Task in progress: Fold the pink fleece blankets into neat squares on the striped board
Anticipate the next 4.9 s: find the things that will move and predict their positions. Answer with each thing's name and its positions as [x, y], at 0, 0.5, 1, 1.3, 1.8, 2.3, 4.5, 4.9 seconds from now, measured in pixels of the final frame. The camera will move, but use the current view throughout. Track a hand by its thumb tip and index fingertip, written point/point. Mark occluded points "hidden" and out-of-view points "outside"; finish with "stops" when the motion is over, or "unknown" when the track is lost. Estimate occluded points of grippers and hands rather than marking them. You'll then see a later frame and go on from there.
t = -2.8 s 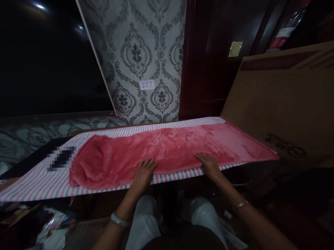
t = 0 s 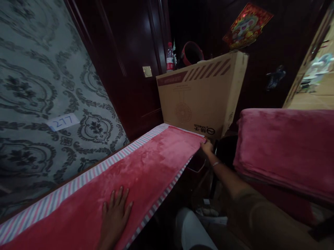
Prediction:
pink fleece blanket: [128, 186] [113, 200] [90, 221] [86, 228] [86, 235] [84, 228] [99, 212] [99, 213]
left hand: [127, 203]/[127, 189] [127, 204]/[127, 191] [121, 189]/[124, 184] [118, 185]/[126, 183] unknown

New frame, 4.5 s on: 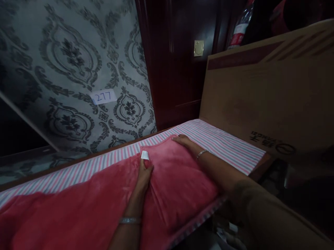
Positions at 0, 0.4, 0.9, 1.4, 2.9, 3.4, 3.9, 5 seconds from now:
pink fleece blanket: [123, 198] [122, 199] [115, 209] [108, 213] [125, 214] [165, 186] [176, 183] [163, 189]
left hand: [153, 166]/[148, 155] [152, 167]/[149, 156] [153, 166]/[149, 155] [151, 162]/[146, 155] [167, 231]/[175, 207] [217, 182]/[216, 176] [214, 224]/[214, 210] outside
right hand: [173, 139]/[176, 139] [176, 138]/[178, 136] [166, 219]/[162, 196] [168, 228]/[160, 215] unknown

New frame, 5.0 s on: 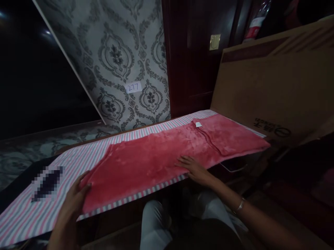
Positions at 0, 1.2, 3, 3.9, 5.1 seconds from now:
pink fleece blanket: [175, 153] [181, 156] [192, 144] [197, 144] [192, 151]
left hand: [93, 181]/[91, 172] [114, 147]/[114, 151] [164, 133]/[164, 127] [167, 171]/[165, 159] [153, 198]/[150, 175]
right hand: [186, 173]/[174, 164] [186, 184]/[178, 170] [192, 151]/[187, 149] [177, 142]/[175, 133] unknown

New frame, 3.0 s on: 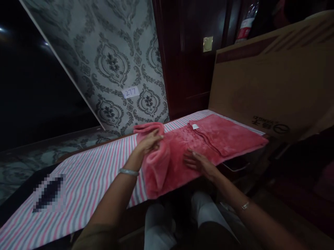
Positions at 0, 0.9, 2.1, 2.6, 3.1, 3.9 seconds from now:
pink fleece blanket: [190, 146] [196, 146] [191, 153] [186, 156] [197, 150] [197, 150]
left hand: [162, 137]/[162, 131] [167, 175]/[165, 163] [155, 203]/[150, 180] [155, 205]/[153, 180] [152, 202]/[150, 178] [154, 191]/[149, 173]
right hand: [191, 153]/[186, 151] [176, 144]/[174, 135] unknown

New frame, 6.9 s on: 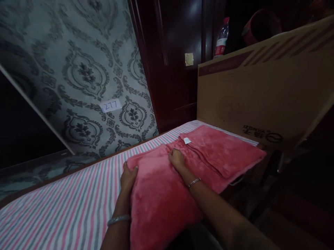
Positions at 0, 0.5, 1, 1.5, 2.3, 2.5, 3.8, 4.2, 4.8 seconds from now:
left hand: [136, 165]/[124, 162] [134, 166]/[123, 163] [135, 165]/[122, 162] [154, 168]/[148, 159] [157, 192]/[156, 177] [158, 192]/[156, 176] [169, 203]/[164, 182] [170, 205]/[163, 182] [149, 162]/[145, 158]
right hand: [170, 153]/[170, 154] [169, 154]/[170, 152] [164, 158]/[164, 149] [160, 171]/[161, 159] [172, 167]/[170, 156] [182, 168]/[182, 158] [180, 164]/[178, 150] [175, 154]/[172, 146] [167, 147]/[167, 143]

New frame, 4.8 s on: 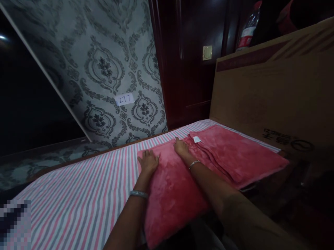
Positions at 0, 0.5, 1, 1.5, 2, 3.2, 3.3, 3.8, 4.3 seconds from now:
left hand: [157, 155]/[153, 152] [159, 157]/[153, 151] [158, 156]/[151, 152] [160, 156]/[151, 151] [163, 173]/[158, 161] [165, 194]/[163, 178] stops
right hand: [175, 143]/[176, 139] [174, 142]/[172, 137] [167, 149]/[169, 143] [168, 156]/[169, 146] [175, 163]/[174, 153] [220, 178]/[213, 169] [238, 175]/[230, 169] [234, 174]/[226, 164] [234, 165]/[229, 159]

